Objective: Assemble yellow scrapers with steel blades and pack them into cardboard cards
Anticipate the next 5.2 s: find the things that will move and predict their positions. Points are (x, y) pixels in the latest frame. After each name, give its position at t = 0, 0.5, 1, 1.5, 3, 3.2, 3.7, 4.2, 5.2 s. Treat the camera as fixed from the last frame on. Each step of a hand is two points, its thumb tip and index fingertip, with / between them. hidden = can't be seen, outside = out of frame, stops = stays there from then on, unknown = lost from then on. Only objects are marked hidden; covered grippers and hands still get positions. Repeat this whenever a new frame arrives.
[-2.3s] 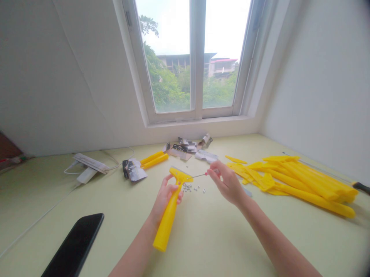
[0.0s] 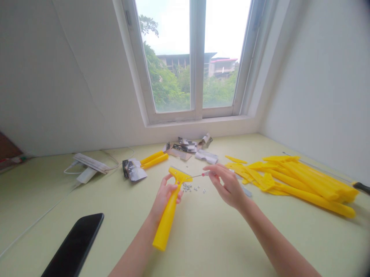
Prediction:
right hand: (212, 175)/(205, 172) (208, 175)/(211, 178) (211, 173)/(204, 169) (209, 173)/(210, 176) (209, 175)/(205, 174) (210, 173)/(208, 173) (211, 170)/(211, 171) (209, 173)/(207, 172) (209, 171)/(208, 173)

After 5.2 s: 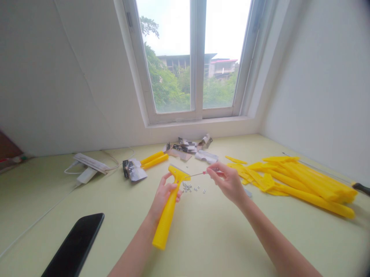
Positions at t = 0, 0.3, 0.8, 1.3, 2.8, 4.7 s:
yellow scraper with steel blade: (169, 205) (170, 205) (170, 205) (169, 205) (178, 211) (175, 195)
small screwdriver: (206, 172) (206, 174) (206, 174) (214, 164) hidden (211, 182)
left hand: (178, 184)/(174, 173) (177, 184)/(174, 173) (178, 184)/(175, 173) (177, 183)/(175, 173) (187, 190)/(186, 176) (170, 178)/(169, 170)
right hand: (209, 171)/(208, 173) (208, 173)/(208, 175) (208, 172)/(209, 174) (216, 165)/(218, 166) (201, 183)/(202, 188) unknown

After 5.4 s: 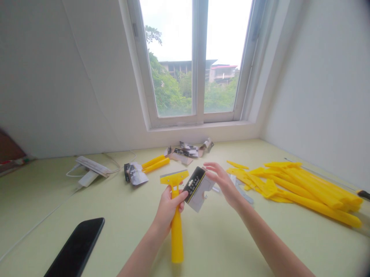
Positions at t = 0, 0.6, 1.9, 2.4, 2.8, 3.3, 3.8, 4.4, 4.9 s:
yellow scraper with steel blade: (176, 214) (165, 197) (178, 189) (193, 198) (195, 185) (190, 181) (196, 188) (159, 159) (150, 170)
black and white cardboard card: (198, 189) (194, 193) (185, 203) (185, 196) (180, 173) (174, 173) (181, 189) (142, 165) (135, 176)
left hand: (187, 191)/(182, 184) (159, 180)/(159, 175) (181, 185)/(184, 181) (187, 193)/(188, 185) (177, 184)/(176, 169) (160, 176)/(168, 169) (180, 189)/(179, 184) (144, 163)/(144, 162) (135, 176)/(132, 175)
right hand: (208, 170)/(205, 166) (206, 178)/(200, 182) (195, 185)/(194, 189) (194, 186)/(192, 179) (197, 192)/(192, 184) (201, 191)/(196, 182) (213, 192)/(208, 191) (218, 176)/(210, 170) (219, 176)/(213, 177)

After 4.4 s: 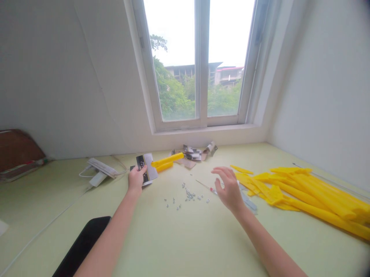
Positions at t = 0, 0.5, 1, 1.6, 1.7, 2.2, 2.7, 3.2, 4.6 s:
yellow scraper with steel blade: (162, 162) (154, 172) (156, 169) (158, 172) stops
black and white cardboard card: (146, 168) (139, 178) (141, 172) (141, 173) (141, 171) (142, 176) stops
left hand: (148, 165)/(148, 165) (140, 178)/(137, 177) (141, 172)/(136, 170) (144, 176)/(135, 171) (149, 178)/(139, 170) (183, 202)/(195, 190) (186, 207)/(199, 202) (187, 206)/(198, 203) (181, 192)/(183, 197)
right hand: (219, 180)/(211, 174) (221, 180)/(215, 181) (222, 181)/(216, 182) (228, 179)/(223, 177) (233, 178)/(230, 175) (266, 187)/(266, 182) (266, 192)/(271, 189) (301, 187)/(308, 186) (233, 189)/(234, 184)

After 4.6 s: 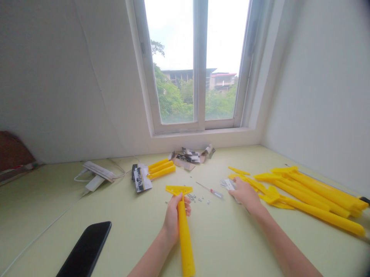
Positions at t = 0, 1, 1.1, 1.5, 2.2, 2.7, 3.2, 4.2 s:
yellow scraper body: (184, 227) (191, 236) (191, 236) (191, 236) (196, 240) (195, 242) (187, 238) (181, 239)
steel blade: (230, 185) (211, 191) (213, 194) (211, 196) (202, 201) (199, 203) (193, 201) (189, 200)
left hand: (182, 194)/(185, 199) (196, 203)/(198, 205) (196, 203)/(198, 205) (196, 203)/(198, 205) (202, 211)/(206, 209) (199, 204)/(206, 207) (189, 198)/(194, 201) (182, 195)/(183, 197)
right hand: (232, 190)/(232, 185) (210, 189)/(210, 187) (210, 186)/(208, 187) (210, 188)/(204, 187) (202, 198)/(200, 197) (198, 201)/(199, 205) (199, 202)/(204, 210) (198, 202)/(205, 212)

